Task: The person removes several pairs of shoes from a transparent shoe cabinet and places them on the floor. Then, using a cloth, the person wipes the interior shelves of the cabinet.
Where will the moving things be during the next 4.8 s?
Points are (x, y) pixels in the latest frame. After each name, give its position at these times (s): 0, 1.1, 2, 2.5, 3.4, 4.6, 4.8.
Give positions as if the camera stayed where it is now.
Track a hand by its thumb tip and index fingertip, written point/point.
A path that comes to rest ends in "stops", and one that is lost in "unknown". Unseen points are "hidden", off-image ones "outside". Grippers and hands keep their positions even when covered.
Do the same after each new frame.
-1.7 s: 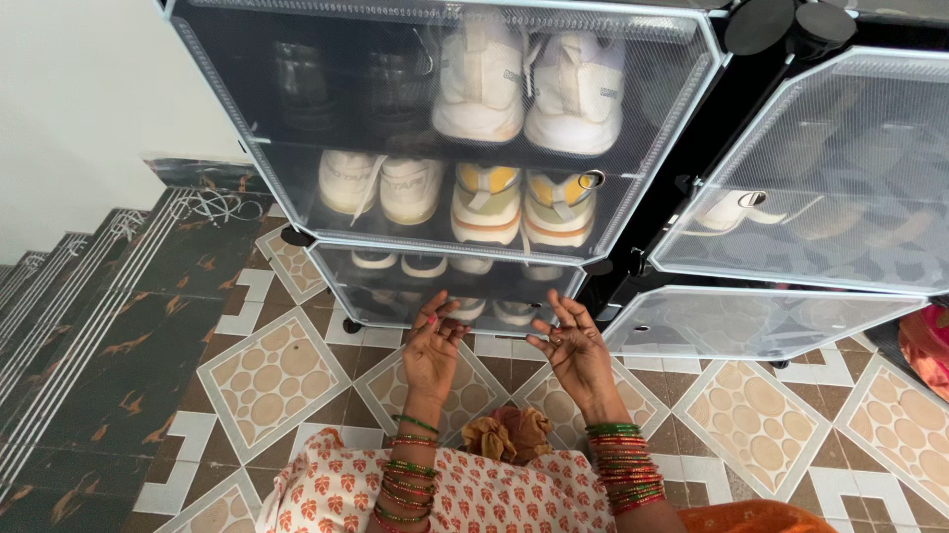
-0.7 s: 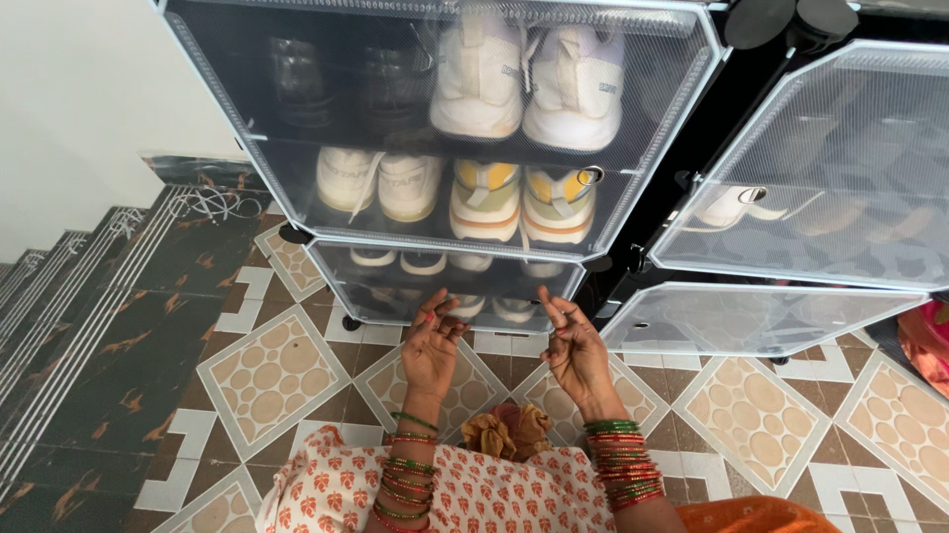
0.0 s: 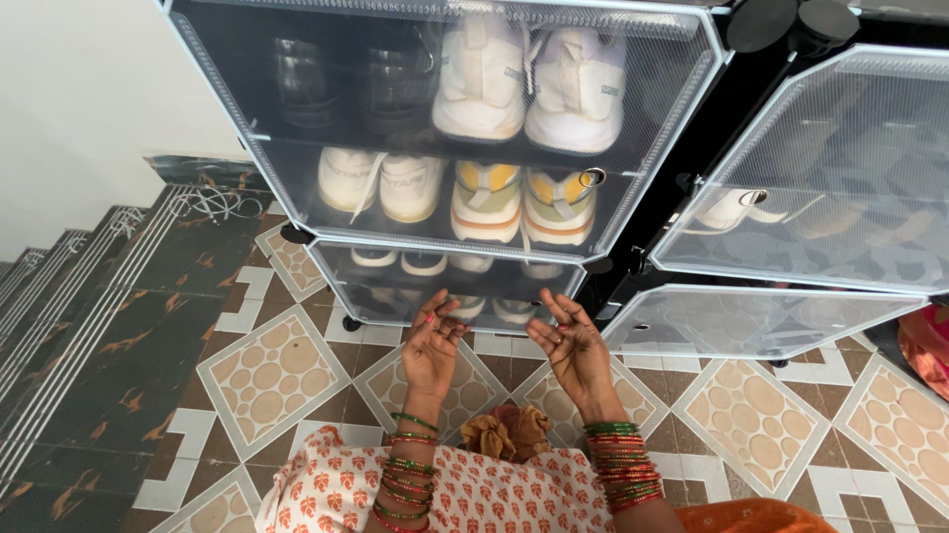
orange patterned cloth: (506, 434) (506, 434) (506, 434) (515, 432) (580, 359) (577, 407) (566, 434)
translucent cabinet door: (445, 130) (445, 130) (445, 130) (445, 130) (457, 141) (455, 205) (440, 225)
left hand: (430, 320)/(443, 294) (445, 326)/(441, 296) (451, 326)/(444, 298) (481, 355)/(479, 347) (618, 209)/(606, 167) (632, 371)/(573, 296) (626, 409)/(554, 333)
right hand: (562, 327)/(556, 299) (563, 329)/(556, 300) (567, 327)/(560, 300) (477, 443)/(474, 423) (587, 327)/(590, 305) (568, 362)/(574, 351) (554, 380)/(561, 377)

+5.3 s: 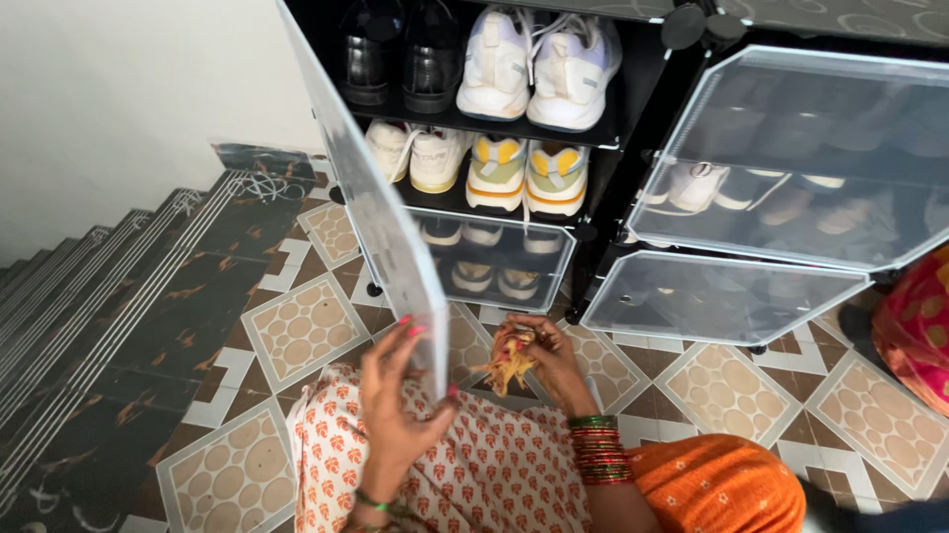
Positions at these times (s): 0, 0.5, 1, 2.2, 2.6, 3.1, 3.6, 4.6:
orange patterned cloth: (510, 357) (513, 344) (514, 344) (509, 352) (521, 346) (545, 347) (570, 343) (562, 349)
translucent cabinet door: (374, 200) (202, 259) (153, 233) (185, 243) stops
translucent cabinet door: (477, 262) (477, 262) (477, 262) (477, 262) (477, 262) (458, 252) (456, 264) (422, 308)
left hand: (457, 388)/(419, 334) (245, 424)/(242, 395) (124, 397)/(24, 447) (496, 363)/(501, 354) (499, 346)/(499, 333) (544, 280)/(554, 230) (547, 297)/(548, 261) (506, 396)/(487, 353)
right hand: (520, 346)/(515, 321) (534, 338)/(535, 307) (533, 339)/(534, 309) (513, 348)/(510, 339) (530, 340)/(527, 330) (550, 341)/(551, 333) (579, 338)/(582, 334) (573, 335)/(578, 334)

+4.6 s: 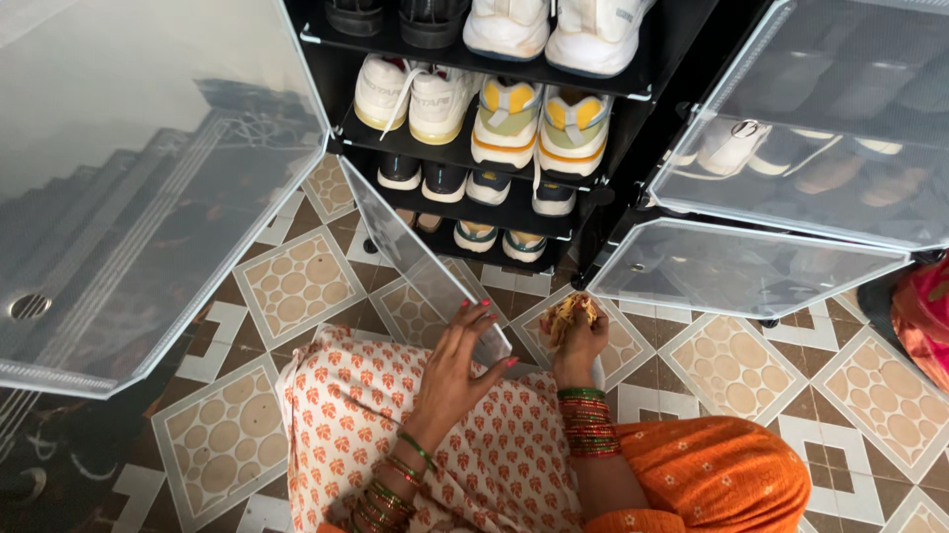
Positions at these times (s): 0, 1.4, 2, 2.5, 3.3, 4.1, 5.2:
orange patterned cloth: (569, 317) (597, 313) (596, 280) (600, 269) (587, 303) (598, 306) (602, 302)
translucent cabinet door: (426, 266) (468, 220) stops
pair of white and lavender sneakers: (553, 33) (553, 33) (553, 33) (553, 33) (575, 5) outside (457, 111)
left hand: (509, 364)/(492, 318) (532, 295)/(522, 239) (488, 329)/(476, 308) (485, 287)/(478, 265) (605, 21)/outside (603, 5)/outside (373, 206)/(380, 167)
right hand: (580, 302)/(585, 302) (617, 299)/(617, 291) (590, 260)/(593, 265) (588, 249)/(598, 239) (566, 302)/(573, 284) (583, 294)/(588, 279) (589, 293)/(592, 278)

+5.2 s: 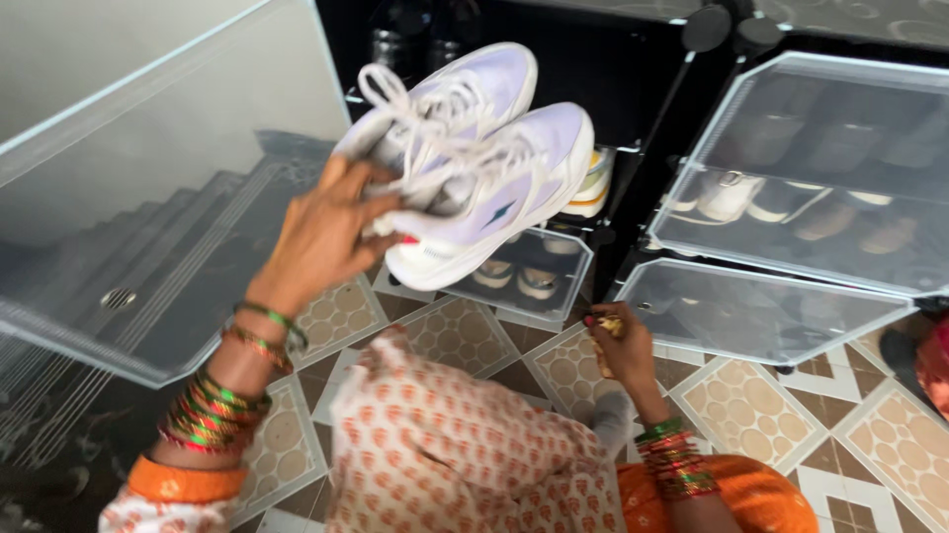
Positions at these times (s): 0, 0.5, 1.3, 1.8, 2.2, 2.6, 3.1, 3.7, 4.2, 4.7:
orange patterned cloth: (607, 335) (623, 352) (613, 338) (577, 356) hidden hidden hidden hidden hidden hidden
pair of white and lavender sneakers: (467, 166) (396, 348) (345, 305) (374, 289) stops
pair of black leather shoes: (421, 36) (421, 36) (421, 36) (421, 36) (421, 36) (430, 41) (436, 46) (435, 47) (426, 81) (353, 249)
left hand: (394, 244)/(402, 211) (365, 417)/(360, 397) (385, 337)/(369, 316) (388, 278)/(385, 253) (423, 73)/(402, 44) (432, 59)/(415, 2) (459, 71)/(439, 12) (453, 64)/(433, 33) (412, 116)/(389, 101) (312, 309)/(286, 305)
right hand: (594, 326)/(597, 311) (608, 335)/(611, 320) (600, 325)/(600, 308) (562, 365)/(560, 340) (534, 425)/(525, 400) (538, 426)/(526, 400) (537, 427)/(524, 403) (539, 425)/(525, 401) (536, 421)/(523, 396) (556, 411)/(535, 390)

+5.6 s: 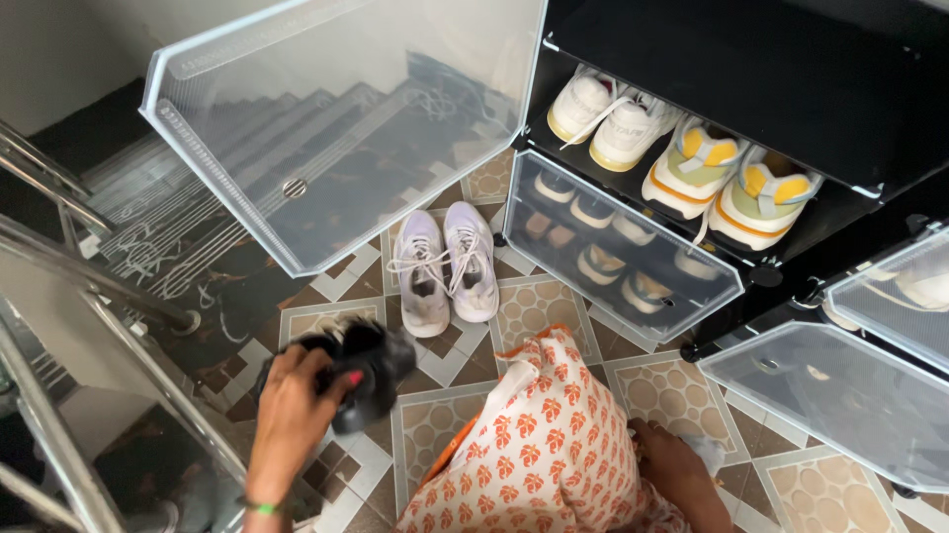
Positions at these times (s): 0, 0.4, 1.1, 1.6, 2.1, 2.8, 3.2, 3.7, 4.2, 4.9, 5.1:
pair of black leather shoes: (338, 373) (350, 310) (370, 320) stops
pair of white sneakers with cream soles: (609, 118) (609, 118) (609, 118) (609, 118) (603, 136) (614, 147) (625, 185) (629, 276) (565, 284) (471, 252) (460, 259)
left hand: (350, 378)/(330, 367) (380, 332)/(365, 331) (443, 317)/(454, 291) (631, 204)/(626, 145) (628, 152)/(623, 112) (629, 150)/(633, 118) (588, 214)/(580, 187) (547, 325)/(565, 301) (486, 321)/(514, 292) (460, 296)/(457, 277) (446, 299)/(440, 277)
right hand: (637, 464)/(630, 428) (638, 458)/(626, 417) (616, 461)/(604, 426) (607, 471)/(595, 438) (607, 473)/(597, 443) (605, 471)/(594, 444) (606, 477)/(598, 444) (598, 467)/(586, 434) (595, 476)/(588, 440) (623, 479)/(613, 439) (625, 482)/(614, 442)

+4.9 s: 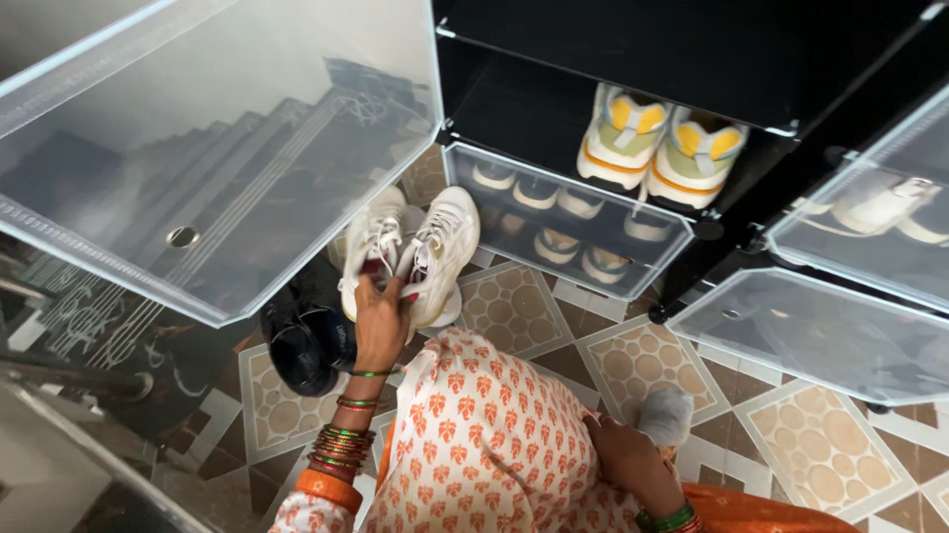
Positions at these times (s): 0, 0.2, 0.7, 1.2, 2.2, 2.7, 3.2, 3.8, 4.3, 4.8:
translucent cabinet door: (564, 222) (564, 222) (564, 222) (564, 222) (564, 222) (564, 222) (564, 222) (583, 240) (577, 231) (572, 227)
pair of white sneakers with cream soles: (409, 255) (399, 263) (392, 255) (384, 261) (390, 271) stops
pair of yellow, green and white sneakers: (660, 147) (660, 147) (660, 147) (660, 147) (665, 165) (667, 170) (655, 171) (654, 171) (652, 173) (644, 187)
left hand: (407, 300)/(400, 282) (394, 306)/(383, 285) (405, 278)/(397, 259) (411, 274)/(398, 255) (700, 179)/(697, 131) (703, 167)/(683, 144) (699, 193)/(686, 133) (692, 164)/(679, 142) (684, 163)/(679, 139) (640, 197)/(643, 175)
right hand: (600, 451)/(585, 415) (602, 455)/(587, 417) (598, 466)/(582, 416) (576, 464)/(560, 422) (571, 460)/(558, 424) (569, 463)/(557, 425) (585, 428)/(579, 393) (640, 316)/(669, 259) (636, 313)/(669, 257) (631, 306)/(654, 267)

